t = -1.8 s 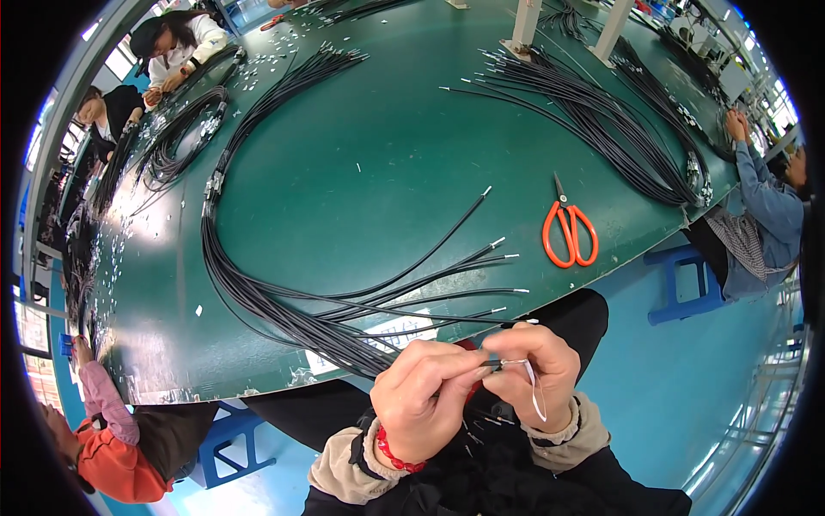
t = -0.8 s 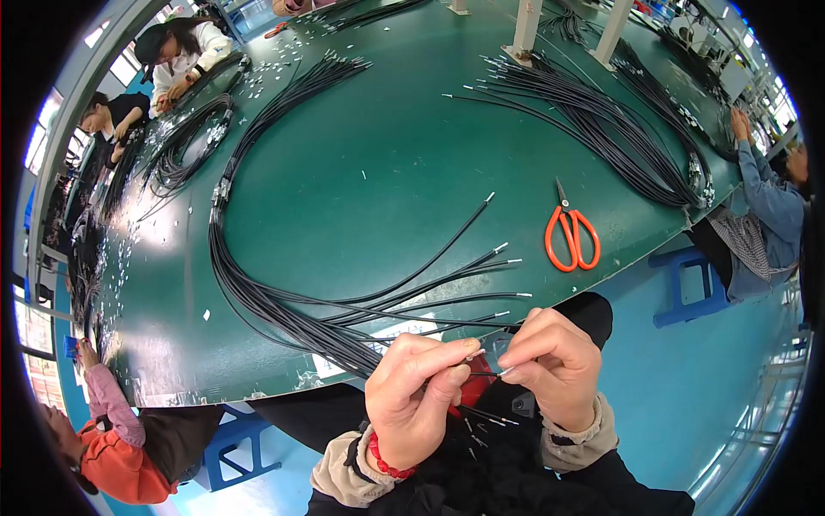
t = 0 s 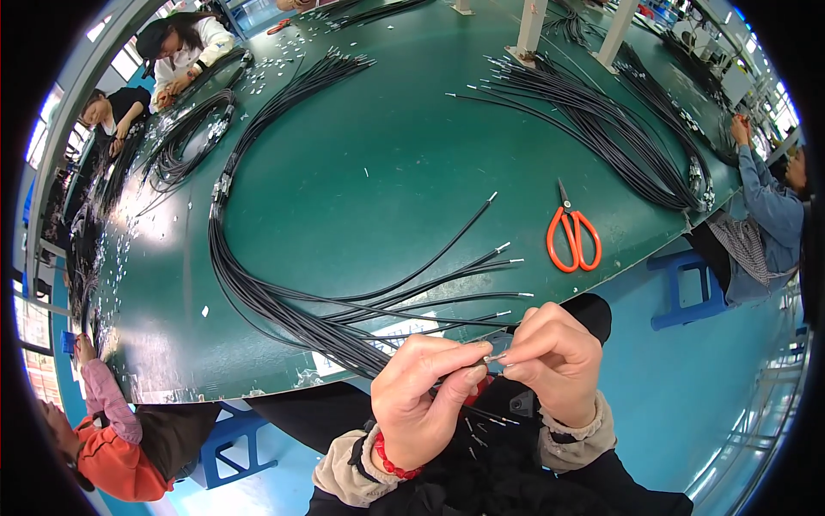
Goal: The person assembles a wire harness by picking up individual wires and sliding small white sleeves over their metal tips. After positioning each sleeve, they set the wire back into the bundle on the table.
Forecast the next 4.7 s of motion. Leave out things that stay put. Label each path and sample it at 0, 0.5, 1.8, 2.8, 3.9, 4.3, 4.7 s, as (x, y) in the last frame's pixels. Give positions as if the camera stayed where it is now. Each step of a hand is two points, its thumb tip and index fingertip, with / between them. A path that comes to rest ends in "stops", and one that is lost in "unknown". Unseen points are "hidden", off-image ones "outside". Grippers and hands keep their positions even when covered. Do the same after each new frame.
black cable with metal tip: (485, 360) (478, 360) (476, 367) (484, 378) (476, 404) (464, 390) (454, 404)
thin white sleeve tubing: (526, 362) (530, 358) hidden hidden hidden (525, 395) hidden
left hand: (472, 365)/(476, 348) (468, 363)/(469, 346) (468, 369)/(466, 360) (480, 375)/(472, 363) (476, 401)/(469, 389) (461, 388)/(454, 379) (457, 408)/(448, 394)
right hand: (494, 373)/(508, 357) (467, 393)/(498, 367) (470, 373)/(491, 357) (485, 381)/(490, 361) (471, 416)/(483, 396) (463, 397)/(489, 382) (447, 409)/(459, 388)

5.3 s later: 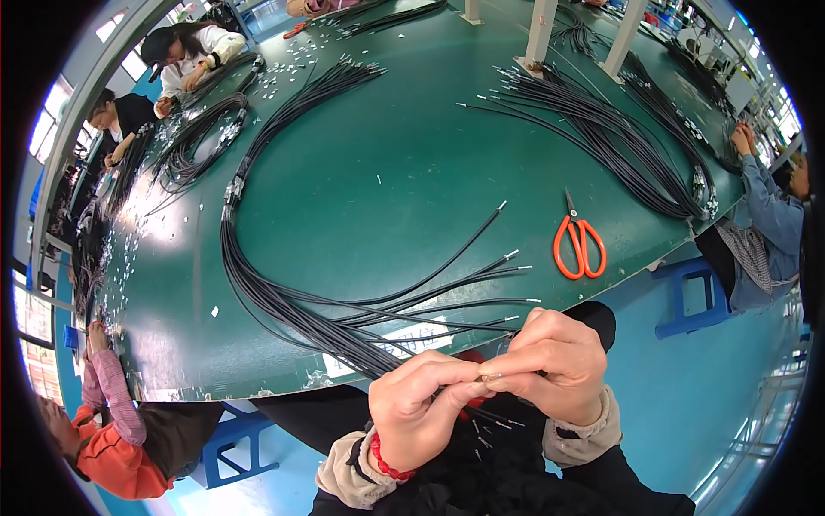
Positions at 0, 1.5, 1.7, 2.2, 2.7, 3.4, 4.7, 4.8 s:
black cable with metal tip: (481, 378) (492, 410) (516, 415) hidden hidden hidden hidden hidden
black cable with metal tip: (469, 326) (469, 326) (469, 326) (580, 314) (591, 326) (530, 367) (517, 357) (514, 358)
thin white sleeve tubing: hidden (555, 390) (551, 415) (619, 393) (637, 343) (582, 376) (566, 363) (562, 365)
left hand: (479, 378)/(476, 368) (499, 413)/(504, 400) (512, 406)/(513, 394) (566, 328)/(576, 312) (576, 332)/(584, 323) (517, 369)/(523, 355) (514, 361)/(516, 349) (514, 360)/(515, 349)
right hand: (485, 380)/(490, 367) (507, 413)/(512, 389) (530, 424)/(537, 409) (594, 425)/(593, 398) (603, 332)/(610, 312) (526, 374)/(538, 356) (520, 356)/(521, 344) (518, 356)/(519, 342)

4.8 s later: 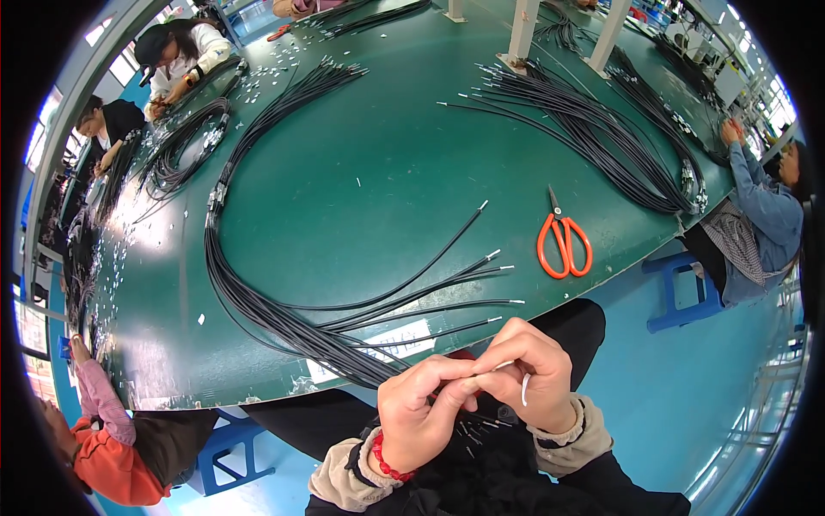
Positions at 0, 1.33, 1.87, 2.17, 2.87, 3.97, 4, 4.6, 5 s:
black cable with metal tip: (473, 377) (494, 369) (499, 353) (497, 365) (491, 366) (500, 373) (501, 373) (526, 367) (514, 371)
thin white sleeve tubing: (525, 387) (551, 351) (540, 356) hidden hidden hidden hidden hidden hidden
left hand: (473, 379)/(474, 367) (479, 375)/(482, 356) (492, 369)/(488, 344) (489, 374)/(489, 351) (479, 375)/(479, 360) (489, 384)/(490, 374) (489, 383)/(490, 373) (503, 371)/(513, 359) (493, 373)/(497, 360)
right hand: (476, 376)/(475, 362) (521, 390)/(525, 328) (533, 359)/(526, 349) (523, 365)/(523, 356) (483, 409)/(512, 381) (483, 391)/(510, 367) (484, 392)/(510, 367) (506, 383)/(529, 361) (509, 346)/(521, 340)

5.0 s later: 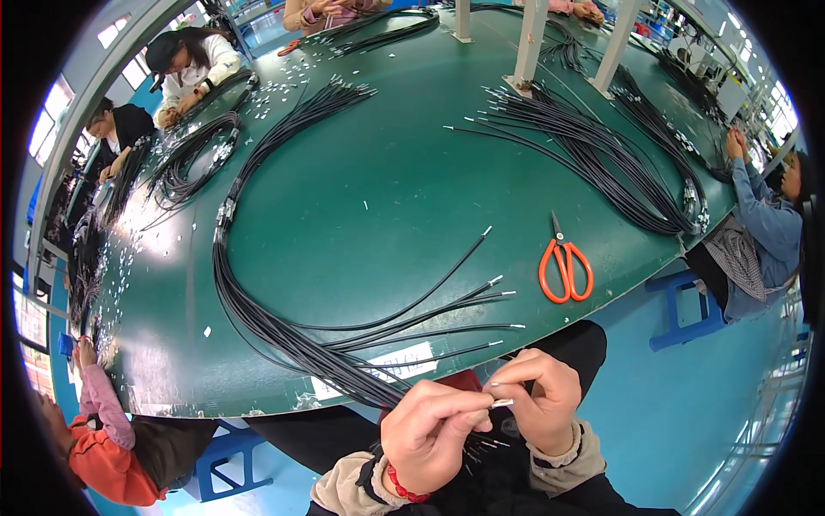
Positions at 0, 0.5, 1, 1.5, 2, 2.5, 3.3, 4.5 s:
black cable with metal tip: (491, 405) (465, 410) (476, 402) (467, 411) (458, 424) (454, 421) (437, 421) (432, 430)
left hand: (477, 404)/(480, 393) (461, 415)/(453, 399) (472, 410)/(461, 405) (459, 413)/(457, 400) (449, 429)/(445, 418) (448, 419)/(441, 410) (435, 426)/(429, 416) (435, 435)/(426, 422)
right hand: (493, 380)/(504, 375) (470, 409)/(480, 396) (474, 408)/(486, 398) (464, 413)/(480, 405) (457, 421)/(469, 406) (451, 422)/(461, 410) (431, 424)/(450, 416) (426, 430)/(440, 419)

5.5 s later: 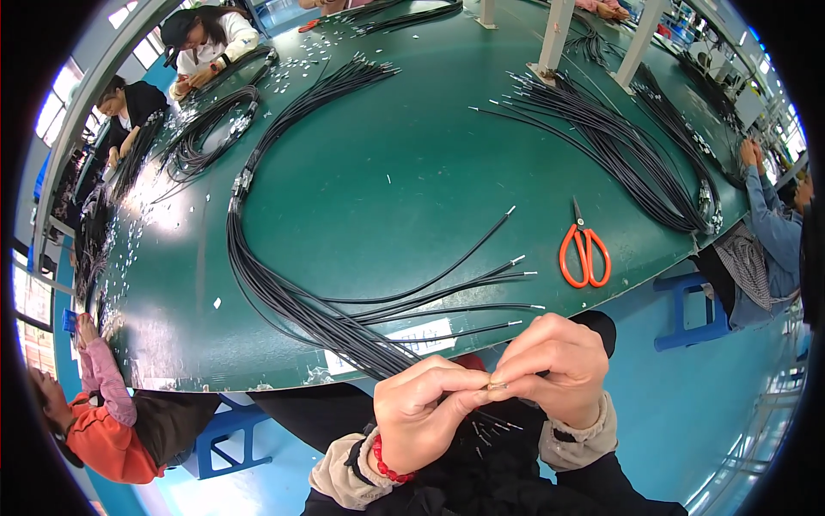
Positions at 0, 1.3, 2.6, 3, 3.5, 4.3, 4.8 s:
black cable with metal tip: (489, 386) (543, 363) hidden hidden hidden hidden hidden
black cable with metal tip: (473, 332) (519, 322) (461, 356) (469, 352) (460, 345) (468, 342) (472, 338)
thin white sleeve tubing: hidden hidden (484, 348) (484, 342) hidden hidden (493, 328)
left hand: (482, 389)/(482, 374) (528, 331)/(532, 316) (441, 350)/(440, 341) (449, 344)/(447, 335) (444, 339)/(439, 321) (451, 333)/(443, 317) (454, 332)/(447, 318)
right hand: (486, 389)/(500, 373) (529, 432)/(527, 421) (438, 353)/(446, 340) (457, 352)/(462, 332) (469, 335)/(476, 325) (454, 336)/(468, 325) (458, 331)/(470, 322)

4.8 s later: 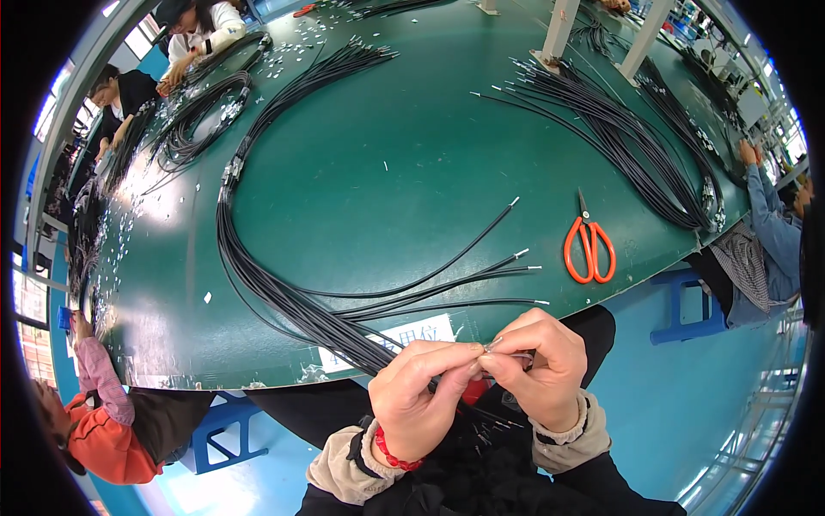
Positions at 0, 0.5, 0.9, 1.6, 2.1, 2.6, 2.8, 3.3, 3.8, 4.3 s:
black cable with metal tip: (483, 350) (481, 356) (482, 372) (473, 381) (468, 372) (464, 373) (455, 374) (464, 386) (489, 411) (503, 422)
thin white sleeve tubing: (522, 356) (513, 357) (505, 357) hidden hidden hidden hidden hidden hidden (547, 399)
left hand: (474, 359)/(469, 346) (466, 362)/(470, 349) (470, 377)/(472, 363) (469, 380)/(459, 370) (457, 369)/(457, 364) (455, 370)/(453, 363) (448, 374)/(445, 363) (461, 389)/(463, 375) (487, 418)/(486, 415) (504, 431)/(499, 422)
right hand: (479, 359)/(495, 349) (475, 365)/(494, 353) (476, 368)/(489, 349) (468, 387)/(491, 369) (465, 376)/(479, 365) (463, 380)/(488, 368) (452, 379)/(483, 363) (466, 388)/(478, 374) (494, 410)/(502, 401) (507, 438)/(507, 408)

